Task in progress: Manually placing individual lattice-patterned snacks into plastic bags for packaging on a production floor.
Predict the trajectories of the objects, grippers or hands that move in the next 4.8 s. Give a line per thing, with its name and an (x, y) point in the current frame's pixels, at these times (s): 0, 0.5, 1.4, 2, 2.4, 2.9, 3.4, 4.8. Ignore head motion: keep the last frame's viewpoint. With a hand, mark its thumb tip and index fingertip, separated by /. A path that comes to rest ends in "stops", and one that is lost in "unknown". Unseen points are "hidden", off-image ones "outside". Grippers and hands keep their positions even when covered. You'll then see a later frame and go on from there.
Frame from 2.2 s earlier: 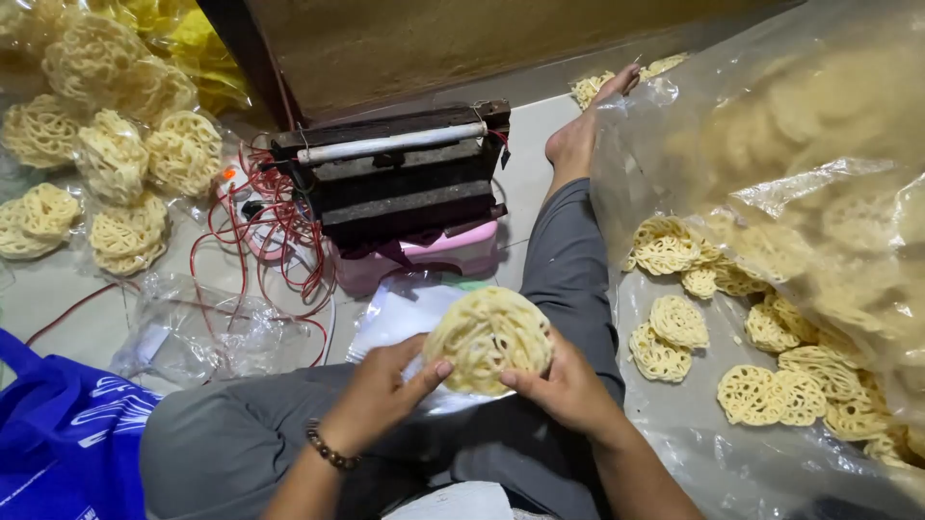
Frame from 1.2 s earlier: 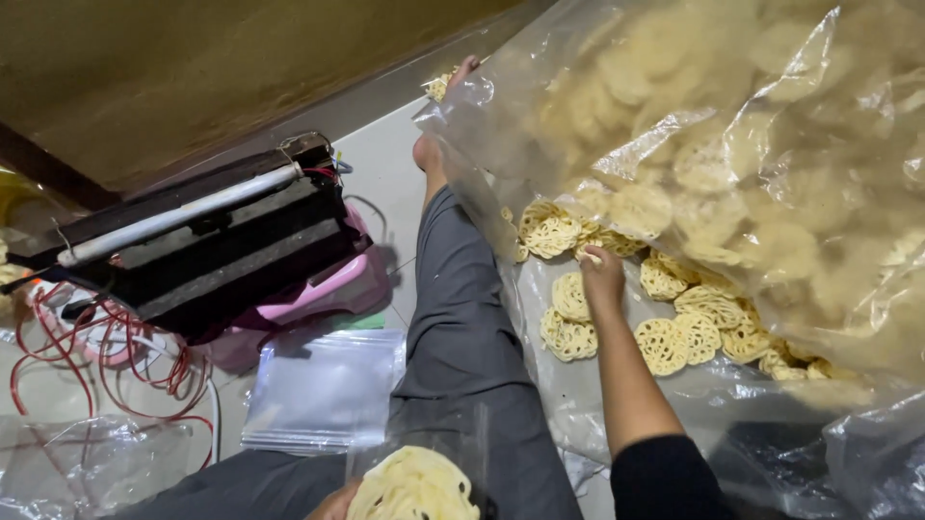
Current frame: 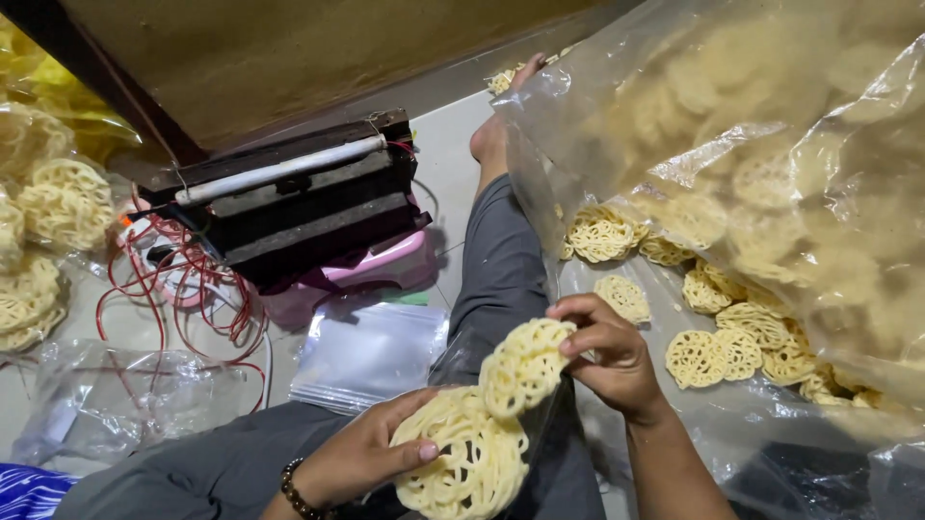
small clear plastic bag: (470, 441) (476, 455) (458, 422) (449, 437) (447, 439) (442, 434) (426, 381) (419, 428)
round lattice cracker: (460, 454) (475, 464) (456, 438) (447, 451) (445, 453) (441, 447) (421, 385) (420, 432)
small lattice cracker: (525, 367) (479, 422) hidden hidden hidden hidden hidden hidden
broken lattice cracker piece: hidden hidden (580, 272) (559, 283) (558, 277) (564, 281) (572, 277) (414, 401)
left hand: (437, 451)/(451, 399) (464, 467)/(479, 417) (433, 430)/(453, 400) (426, 441)/(443, 410) (422, 440)/(439, 410) (416, 431)/(434, 401) (427, 420)/(404, 338) (425, 402)/(422, 369)
right hand: (559, 370)/(562, 356) (503, 415)/(480, 404) (581, 276)/(584, 273) (552, 295)/(558, 282) (547, 287)/(552, 281) (563, 285)/(556, 274) (581, 288)/(568, 266) (441, 381)/(438, 377)

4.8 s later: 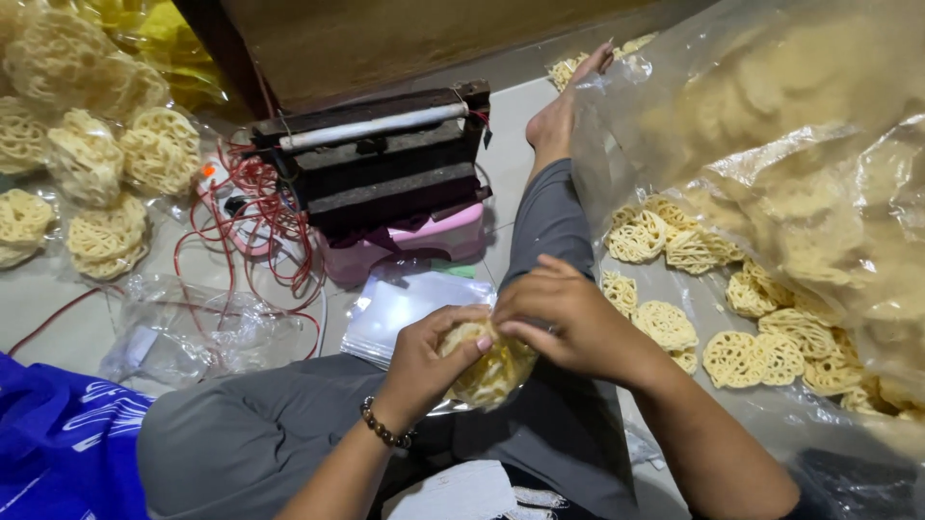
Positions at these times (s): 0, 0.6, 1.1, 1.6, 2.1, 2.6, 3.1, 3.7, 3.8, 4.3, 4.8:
small clear plastic bag: (486, 364) (461, 358) (454, 325) (436, 334) (438, 266) (401, 208) (403, 210) (404, 215) (401, 217) (450, 319) (467, 370)
round lattice cracker: (484, 368) (460, 367) (451, 327) (438, 336) (438, 267) (403, 222) (405, 221) (406, 226) (404, 228) (449, 319) (464, 371)
left hand: (491, 342)/(489, 315) (433, 342)/(439, 301) (399, 324)/(407, 320) (367, 323)/(385, 305) (375, 255)/(377, 257) (329, 164)/(333, 168) (329, 165)/(334, 168) (327, 169)/(332, 170) (325, 173)/(331, 173) (394, 300)/(400, 297) (380, 330)/(389, 331)
right hand: (510, 323)/(507, 320) (520, 307)/(516, 306) (532, 304)/(528, 305) (522, 322)/(512, 317) (488, 247)/(481, 246) (443, 145)/(442, 149) (446, 144)/(444, 145) (446, 148)/(444, 149) (447, 152)/(445, 152) (482, 275)/(476, 274) (595, 315)/(581, 321)

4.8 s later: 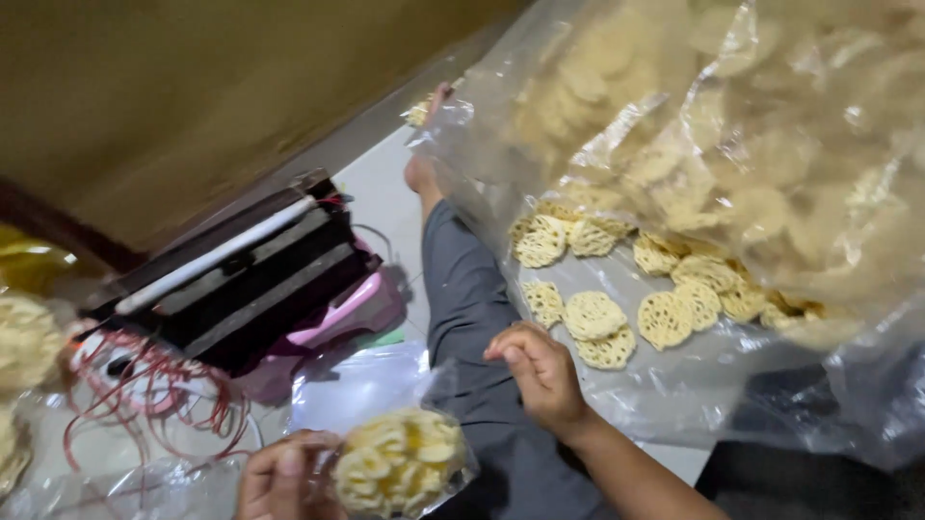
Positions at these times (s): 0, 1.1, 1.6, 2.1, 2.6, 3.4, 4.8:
small clear plastic bag: (400, 459) hidden hidden hidden hidden hidden outside
small clear plastic bag: hidden hidden (358, 392) (367, 396) (428, 421) (326, 454) (378, 484)
round lattice cracker: (594, 315) (594, 315) (594, 315) (594, 315) (594, 315) (633, 311) (433, 479)
round lattice cracker: (606, 347) (606, 347) (606, 347) (606, 347) (606, 347) (610, 335) (382, 463)
left hand: (290, 459)/(303, 454) (344, 497)/(316, 470) (413, 400)/(393, 364) (386, 393)/(380, 364) (468, 468)/(442, 430) (302, 462)/(304, 456) (359, 473)/(367, 429)
right hand: (497, 364)/(488, 374) (463, 399)/(472, 402) (619, 414)/(614, 407) (580, 410)/(575, 410) (595, 327)/(593, 318) (650, 311)/(651, 307) (465, 487)/(444, 470)

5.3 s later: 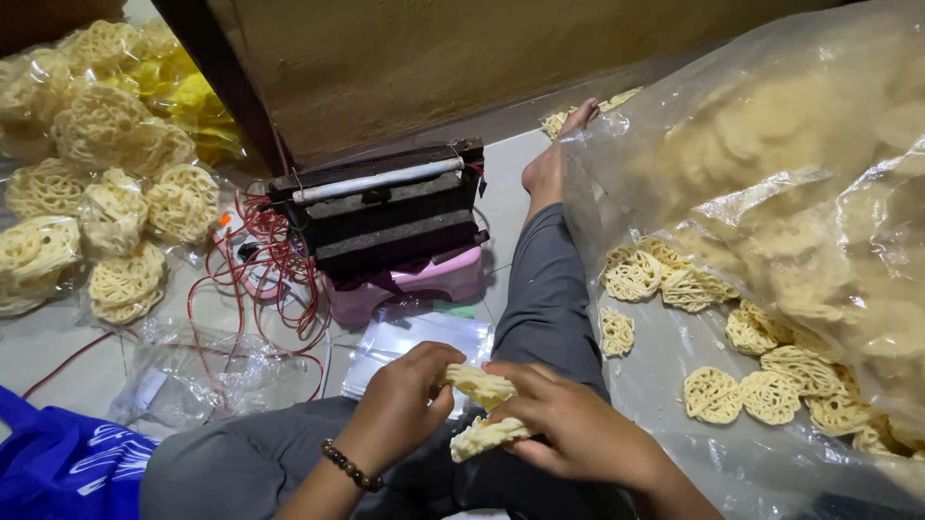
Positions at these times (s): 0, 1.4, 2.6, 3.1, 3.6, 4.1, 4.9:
small clear plastic bag: (460, 404) (419, 380) (456, 478) (448, 491) (442, 449) (436, 377) (420, 344)
round lattice cracker: (488, 436) (514, 371) (484, 383) (452, 485) (448, 448) (438, 375) (420, 345)
round lattice cracker: (480, 384) (408, 366) (446, 487) outside hidden hidden hidden
left hand: (443, 393)/(459, 368) (428, 399)/(447, 343) (444, 487)/(444, 427) (445, 474)/(452, 439) (429, 436)/(439, 393) (387, 395)/(395, 393) (373, 349)/(374, 325)
right hand: (518, 446)/(496, 423) (533, 409)/(513, 378) (514, 353)/(494, 338) (478, 450)/(473, 449) (497, 387)/(491, 375) (511, 372)/(512, 379) (488, 346)/(482, 336)

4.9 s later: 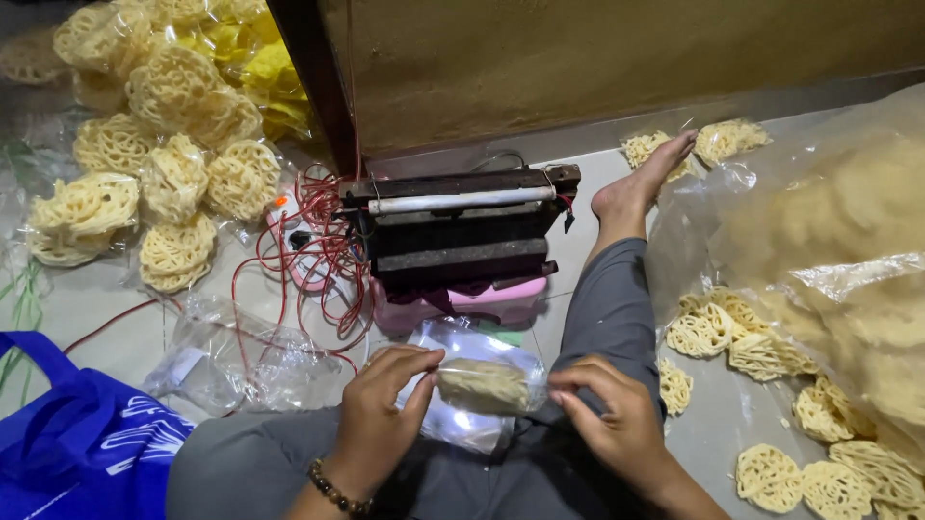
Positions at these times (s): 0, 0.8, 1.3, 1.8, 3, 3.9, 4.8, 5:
small clear plastic bag: (487, 386) (474, 276) (472, 285) (459, 444) hidden hidden hidden hidden
round lattice cracker: (484, 384) (476, 277) (472, 287) (456, 445) hidden hidden hidden hidden
small clear plastic bag: hidden hidden hidden hidden (458, 384) (525, 428) (465, 451) (441, 458)
round lattice cracker: hidden hidden hidden hidden hidden (765, 310) (775, 320) (732, 328)
left hand: (434, 382)/(440, 356) (413, 221)/(416, 223) (408, 232)/(414, 232) (401, 388)/(411, 379) (506, 414)/(494, 368) (519, 465)/(530, 437) (454, 446)/(454, 422) (409, 452)/(422, 426)
right hand: (558, 399)/(554, 387) (532, 212)/(529, 214) (533, 219)/(530, 218) (519, 374)/(511, 375) (718, 421)/(726, 401) (737, 319)/(768, 300) (730, 389)/(770, 347) (742, 393)/(767, 376)

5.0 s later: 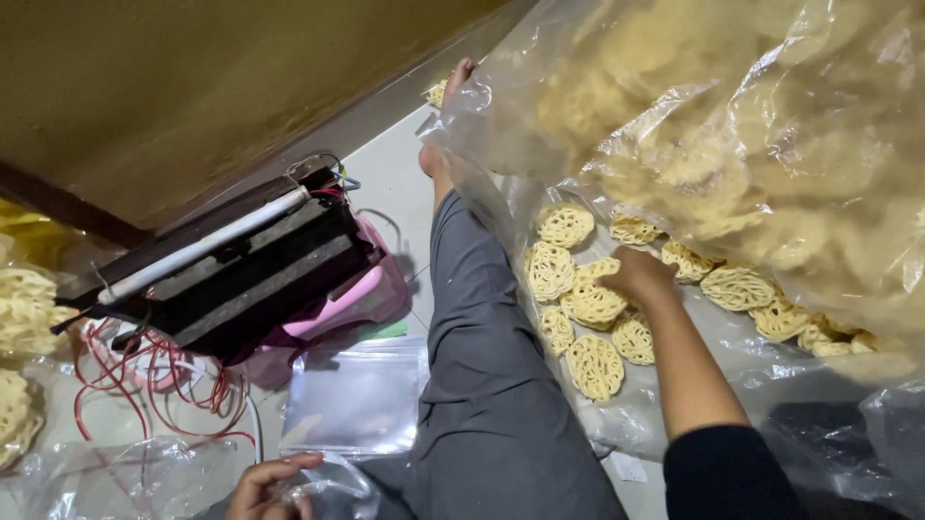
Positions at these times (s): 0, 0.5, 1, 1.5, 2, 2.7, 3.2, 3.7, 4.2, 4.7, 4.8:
small clear plastic bag: (330, 488) (353, 477) (358, 490) (413, 425) (403, 423) outside outside outside (333, 517) (294, 473) (290, 454)
round lattice cracker: (601, 282) (431, 408) (352, 482) (390, 435) (393, 430) outside outside hidden hidden hidden hidden
round lattice cracker: (594, 367) (594, 367) (594, 367) (594, 367) (590, 367) (440, 494) outside outside (331, 519) (296, 472) (292, 453)
left hand: (294, 500)/(292, 469) (320, 475)/(337, 439) (347, 508)/(338, 454) (376, 487)/(368, 435) (377, 492)/(363, 420) outside/(426, 487) outside/(413, 484) outside/(328, 465) outside (235, 500)/(230, 469) (227, 474)/(226, 455)
right hand: (596, 285)/(614, 259) (495, 432)/(495, 381) outside/(353, 474) (519, 359)/(515, 347) (596, 356)/(603, 328) (460, 464)/(431, 422) (426, 504)/(416, 513) (412, 447)/(407, 447) (421, 439)/(425, 445) (389, 439)/(375, 429) (378, 414)/(356, 407)

